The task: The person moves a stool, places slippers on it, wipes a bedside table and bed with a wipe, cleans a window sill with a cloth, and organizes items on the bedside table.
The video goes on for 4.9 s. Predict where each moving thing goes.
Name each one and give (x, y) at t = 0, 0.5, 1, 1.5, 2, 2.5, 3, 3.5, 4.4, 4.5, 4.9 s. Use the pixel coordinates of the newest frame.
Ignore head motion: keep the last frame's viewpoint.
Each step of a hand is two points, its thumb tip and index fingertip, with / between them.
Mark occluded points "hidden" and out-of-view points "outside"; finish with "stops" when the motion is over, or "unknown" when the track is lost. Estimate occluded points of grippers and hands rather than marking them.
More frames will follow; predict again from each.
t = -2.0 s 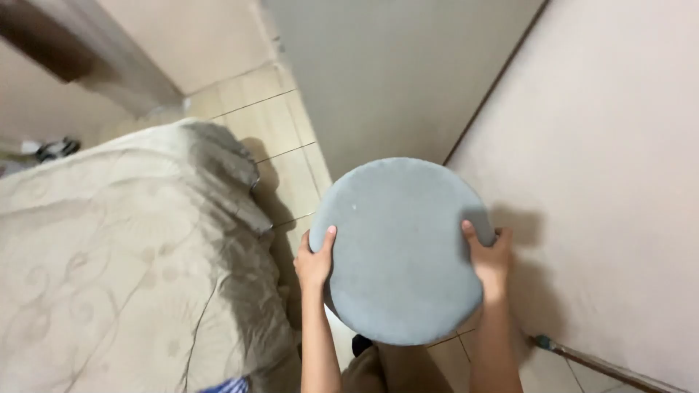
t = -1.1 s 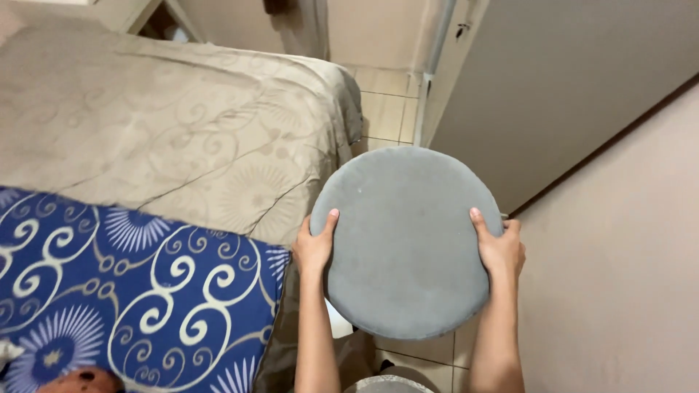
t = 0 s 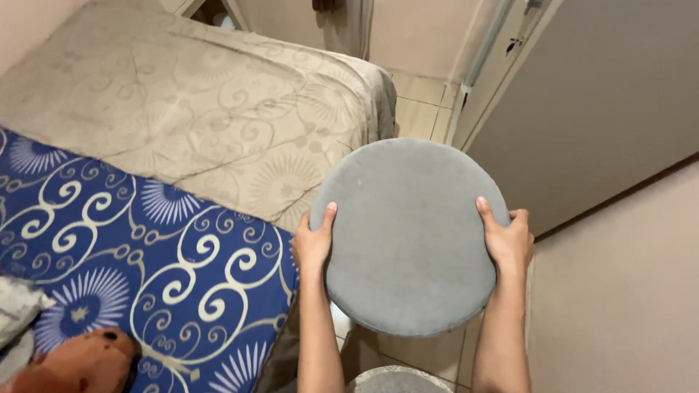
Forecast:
round gray padded stool: (410, 237) (393, 147) (408, 94) (430, 26) (436, 2) outside outside outside outside outside outside
left hand: (334, 200)/(317, 208) (330, 110)/(315, 121) (353, 55)/(337, 69) outside/(361, 16) outside outside outside outside outside outside outside
right hand: (481, 199)/(507, 214) (457, 123)/(480, 143) (469, 69)/(489, 91) outside/(505, 16) outside outside outside outside outside outside outside

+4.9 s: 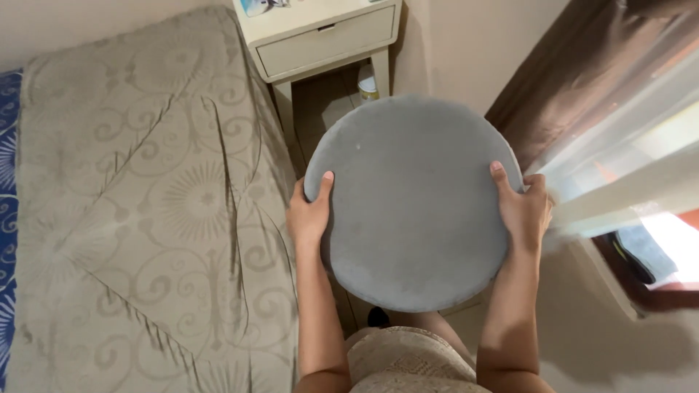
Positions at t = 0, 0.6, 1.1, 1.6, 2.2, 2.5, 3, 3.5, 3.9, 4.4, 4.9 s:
round gray padded stool: (414, 203) (390, 116) (385, 83) (392, 100) (408, 134) (412, 142) (414, 151) (415, 157) (417, 155) stops
left hand: (331, 170)/(310, 177) (319, 69)/(301, 85) (334, 21)/(320, 36) (368, 35)/(358, 44) (399, 83)/(390, 84) (405, 96)/(397, 96) (409, 111)/(401, 108) (409, 120)/(402, 117) (410, 118)/(405, 112) (423, 138)/(428, 133) (421, 134)/(427, 128)
right hand: (494, 162)/(523, 181) (453, 74)/(477, 99) (447, 51)/(466, 82) (445, 95)/(454, 122) (446, 139)/(449, 161) (447, 149)/(448, 169) (441, 157)/(447, 175) (442, 161)/(447, 178) (445, 159)/(452, 174) (430, 148)/(444, 151) (422, 140)/(435, 139)

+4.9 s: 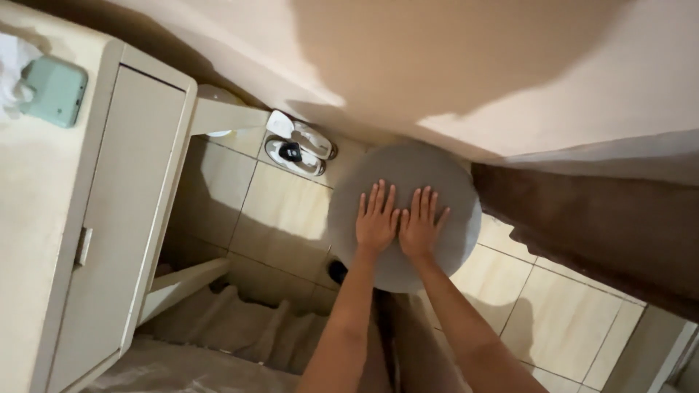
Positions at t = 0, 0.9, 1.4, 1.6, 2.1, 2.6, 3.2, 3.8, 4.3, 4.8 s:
white and black slipper: (295, 156) (295, 156) (295, 156) (295, 156) (295, 156) (295, 156) (287, 156) (269, 178) (276, 187) (390, 220)
white and black slipper: (304, 134) (304, 134) (304, 134) (304, 134) (304, 134) (304, 134) (314, 145) (302, 168) (305, 191) (427, 255)
left hand: (399, 210)/(393, 186) (288, 170)/(279, 148) (271, 153)/(268, 134) (278, 158)/(278, 138) (298, 164)/(294, 144) (299, 166)/(301, 154) (287, 161)/(283, 149) (266, 187)/(270, 178) (266, 218)/(268, 200) (403, 255)/(408, 229)
right hand: (405, 210)/(418, 189) (288, 173)/(291, 150) (278, 158)/(279, 137) (285, 159)/(286, 139) (298, 164)/(301, 150) (310, 155)/(311, 146) (316, 163)/(318, 162) (290, 197)/(295, 194) (300, 218)/(294, 226) (387, 272)/(404, 274)

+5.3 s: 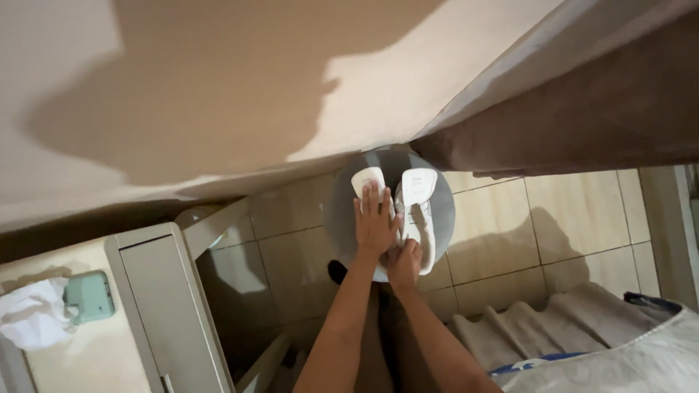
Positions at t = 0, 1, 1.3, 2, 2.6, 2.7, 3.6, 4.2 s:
round gray padded stool: (390, 214) (390, 214) (390, 214) (390, 214) (391, 214) (391, 214) (408, 212) (424, 209)
white and black slipper: (374, 213) (373, 202) (372, 203) (379, 212) (419, 208) stops
white and black slipper: (417, 218) (418, 201) (416, 201) (418, 196) (456, 204) stops
left hand: (401, 212)/(388, 187) (390, 194)/(374, 175) (390, 201)/(375, 179) (373, 208)/(363, 194) (344, 208)/(338, 198) (345, 206)/(335, 196) (365, 203)/(343, 202) (393, 206)/(371, 196)
right hand: (395, 249)/(405, 245) (395, 229)/(405, 216) (393, 225)/(400, 208) (415, 218)/(417, 200) (441, 202)/(445, 186) (436, 201)/(440, 185) (463, 197)/(473, 195) (477, 197)/(485, 184)

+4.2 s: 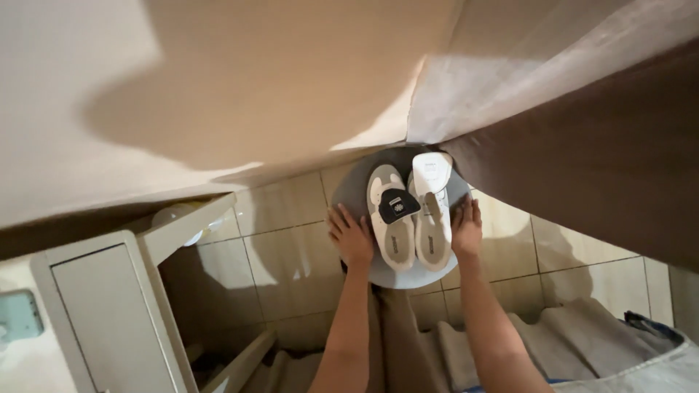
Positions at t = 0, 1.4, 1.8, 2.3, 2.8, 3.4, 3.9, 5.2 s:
round gray padded stool: (402, 218) (360, 304) (360, 304) (360, 304) hidden hidden hidden hidden
left hand: (362, 217)/(339, 205) (247, 344)/(201, 319) outside outside outside outside outside outside
right hand: (458, 209)/(468, 194) (254, 325)/(240, 291) outside outside outside outside outside outside

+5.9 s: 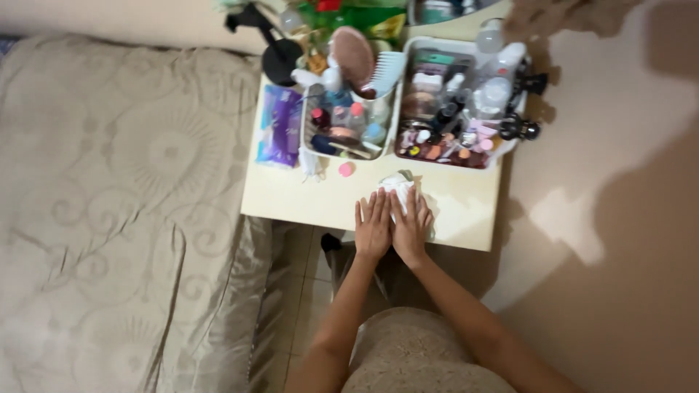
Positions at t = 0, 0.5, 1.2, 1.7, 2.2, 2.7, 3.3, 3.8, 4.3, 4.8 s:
crumpled white wipe with mint green phone: (399, 195) (340, 207) (275, 204) (241, 190) (227, 181) (221, 181) (174, 207) (131, 263) (123, 333) outside
left hand: (389, 220)/(390, 195) (337, 233)/(328, 209) (275, 228)/(259, 208) (244, 216)/(223, 194) (232, 205)/(211, 184) (228, 207)/(211, 185) (187, 229)/(162, 215) (152, 279)/(116, 277) (151, 339)/(112, 351) outside
right hand: (388, 211)/(390, 191) (337, 228)/(330, 207) (277, 223)/(265, 207) (240, 210)/(226, 192) (223, 200)/(209, 182) (221, 198)/(199, 182) (184, 224)/(153, 214) (143, 279)/(109, 277) (143, 343)/(100, 355) outside

